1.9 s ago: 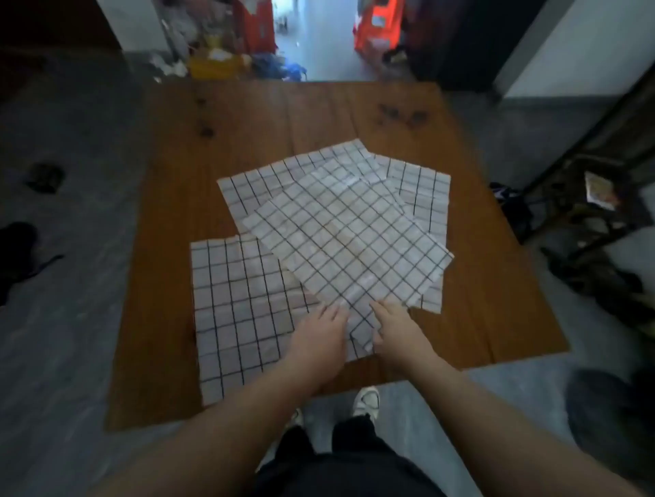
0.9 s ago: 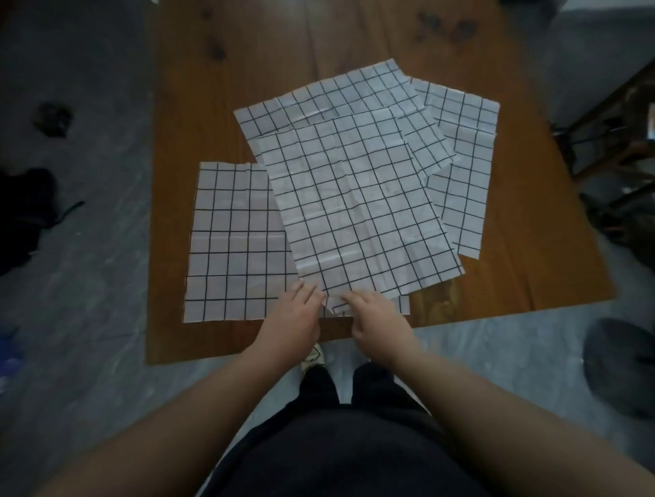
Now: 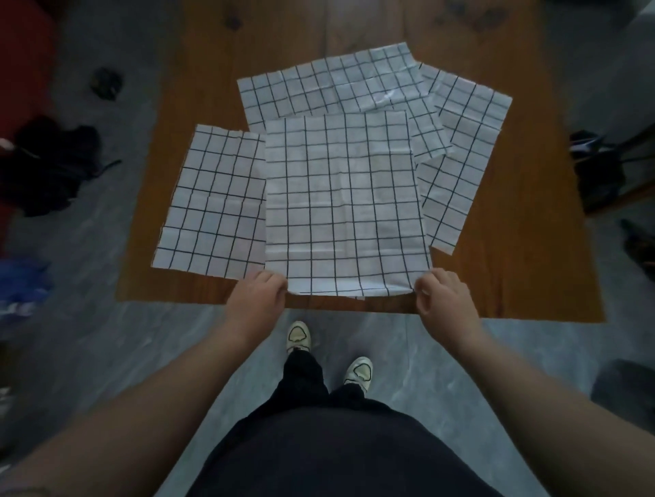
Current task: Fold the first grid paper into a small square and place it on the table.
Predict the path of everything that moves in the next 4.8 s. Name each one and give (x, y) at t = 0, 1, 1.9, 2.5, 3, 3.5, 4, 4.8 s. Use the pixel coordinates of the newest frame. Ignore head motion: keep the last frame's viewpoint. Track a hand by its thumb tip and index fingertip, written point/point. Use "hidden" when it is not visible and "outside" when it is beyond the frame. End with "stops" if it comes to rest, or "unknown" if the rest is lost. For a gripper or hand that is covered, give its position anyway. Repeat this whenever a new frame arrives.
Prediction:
white grid paper sheet: (343, 201) (342, 175) (343, 173) (345, 180) stops
left hand: (281, 289)/(284, 290) (274, 135)/(276, 133) (302, 226)/(304, 199) (304, 251)/(296, 218) (342, 248)/(336, 216) (292, 253)/(287, 222) (337, 250)/(335, 220) (334, 226)/(337, 220)
right hand: (419, 292)/(415, 292) (417, 134)/(411, 133) (387, 230)/(382, 209) (392, 251)/(394, 223) (349, 250)/(348, 220) (405, 246)/(410, 217) (353, 253)/(350, 222) (368, 228)/(362, 222)

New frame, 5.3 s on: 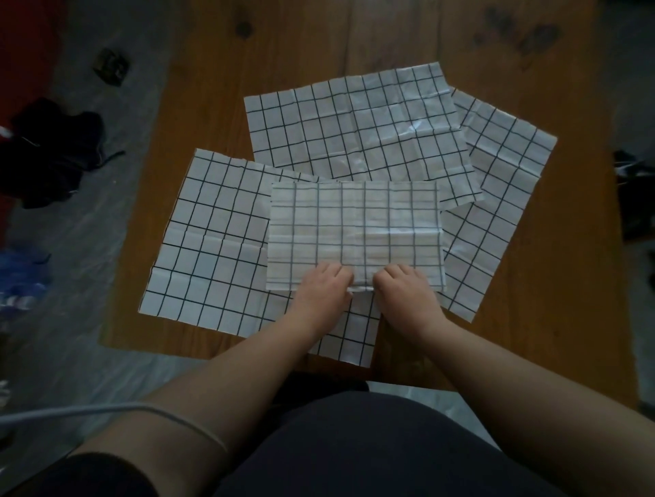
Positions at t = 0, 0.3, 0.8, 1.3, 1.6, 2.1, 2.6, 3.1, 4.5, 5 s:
white grid paper sheet: (355, 236) (354, 240) (353, 290) (303, 353) hidden hidden hidden hidden hidden hidden
left hand: (352, 289)/(353, 279) (345, 289)/(347, 286) (315, 268)/(319, 271) (292, 228)/(300, 226) unknown
right hand: (377, 289)/(374, 284) (376, 295)/(374, 291) (368, 279)/(360, 266) (354, 239)/(341, 237) unknown

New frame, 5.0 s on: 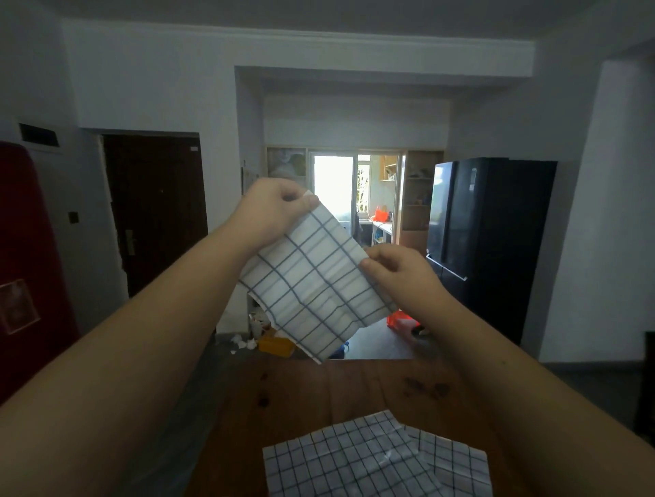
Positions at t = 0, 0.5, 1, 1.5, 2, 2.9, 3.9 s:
white grid paper sheet: (315, 281) (344, 347) (331, 331) (351, 322) (346, 337) (338, 344) (364, 324)
left hand: (318, 196)/(315, 204) (342, 249)/(341, 253) (341, 263)/(348, 264) (334, 262)/(342, 260) (329, 269)/(337, 270) (339, 280)/(343, 284) (307, 318)/(316, 322)
right hand: (362, 259)/(356, 264) (357, 275)/(355, 283) (355, 279)/(362, 266) (373, 271)/(371, 274) (377, 278)/(370, 279) (354, 293)/(356, 297) (392, 257)/(384, 265)

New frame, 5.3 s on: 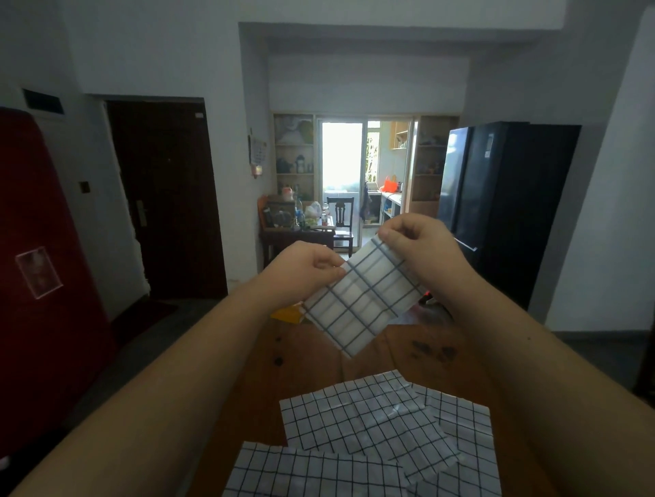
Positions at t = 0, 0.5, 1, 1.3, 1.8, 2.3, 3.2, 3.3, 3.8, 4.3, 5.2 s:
white grid paper sheet: (362, 296) (357, 260) (364, 264) (360, 293) (375, 303) (383, 307) (396, 309) (398, 309) (413, 317) (378, 359) outside
left hand: (343, 268)/(348, 266) (327, 251)/(333, 254) (326, 261)/(340, 256) (321, 262)/(336, 266) (357, 265)/(366, 256) (370, 260)/(373, 265) (387, 263)/(389, 268) (390, 262)/(391, 267) (417, 285)/(420, 289) (370, 325)/(374, 327) outside
right hand: (381, 229)/(377, 232) (385, 256)/(386, 249) (397, 258)/(384, 252) (406, 270)/(388, 274) (375, 266)/(372, 272) (374, 266)/(375, 273) (392, 269)/(394, 278) (399, 271)/(399, 280) (433, 291)/(430, 295) (382, 333)/(376, 334) outside

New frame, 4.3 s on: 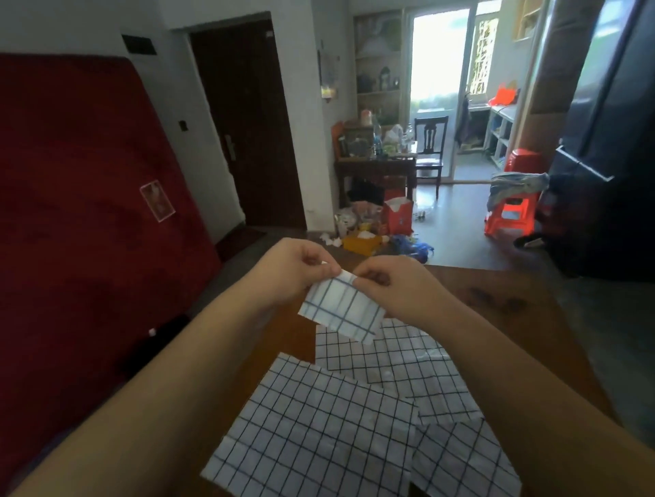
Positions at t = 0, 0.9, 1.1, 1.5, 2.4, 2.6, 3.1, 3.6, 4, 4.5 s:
white grid paper sheet: (343, 306) outside outside outside (153, 271) (184, 252) (233, 213) (289, 189) (329, 182) (388, 183)
left hand: (339, 269)/(343, 272) outside outside outside (130, 260)/(134, 260) (163, 240)/(166, 240) (218, 202)/(221, 202) (278, 177)/(280, 179) (319, 170)/(320, 171) (382, 166)/(382, 166)
right hand: (353, 279)/(349, 280) outside outside outside (151, 262)/(150, 261) (181, 243)/(179, 242) (229, 203)/(229, 203) (289, 180)/(288, 181) (328, 173)/(326, 174) (384, 175)/(383, 174)

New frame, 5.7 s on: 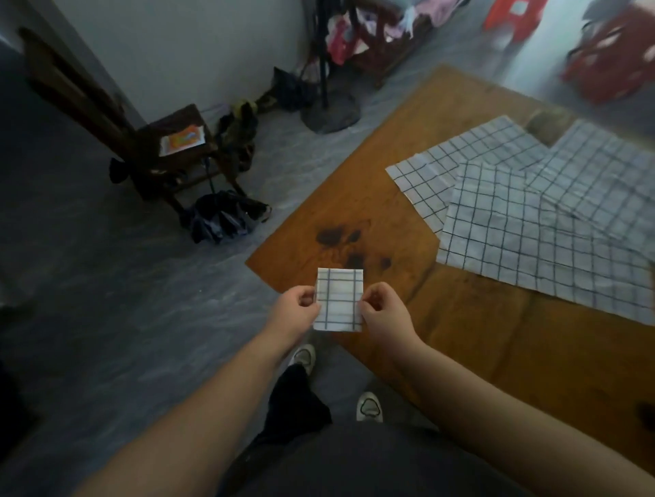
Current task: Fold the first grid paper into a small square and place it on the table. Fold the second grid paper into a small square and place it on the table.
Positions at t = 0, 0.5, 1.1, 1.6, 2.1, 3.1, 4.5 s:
white grid paper sheet: (339, 299) (343, 266) (343, 268) (339, 264) (339, 264) hidden hidden
left hand: (319, 305)/(316, 292) (320, 256)/(326, 247) (321, 257)/(334, 243) (400, 327)/(434, 307) outside outside outside
right hand: (361, 300)/(362, 298) (348, 265)/(351, 255) (345, 271)/(353, 260) (416, 346)/(452, 333) outside unknown

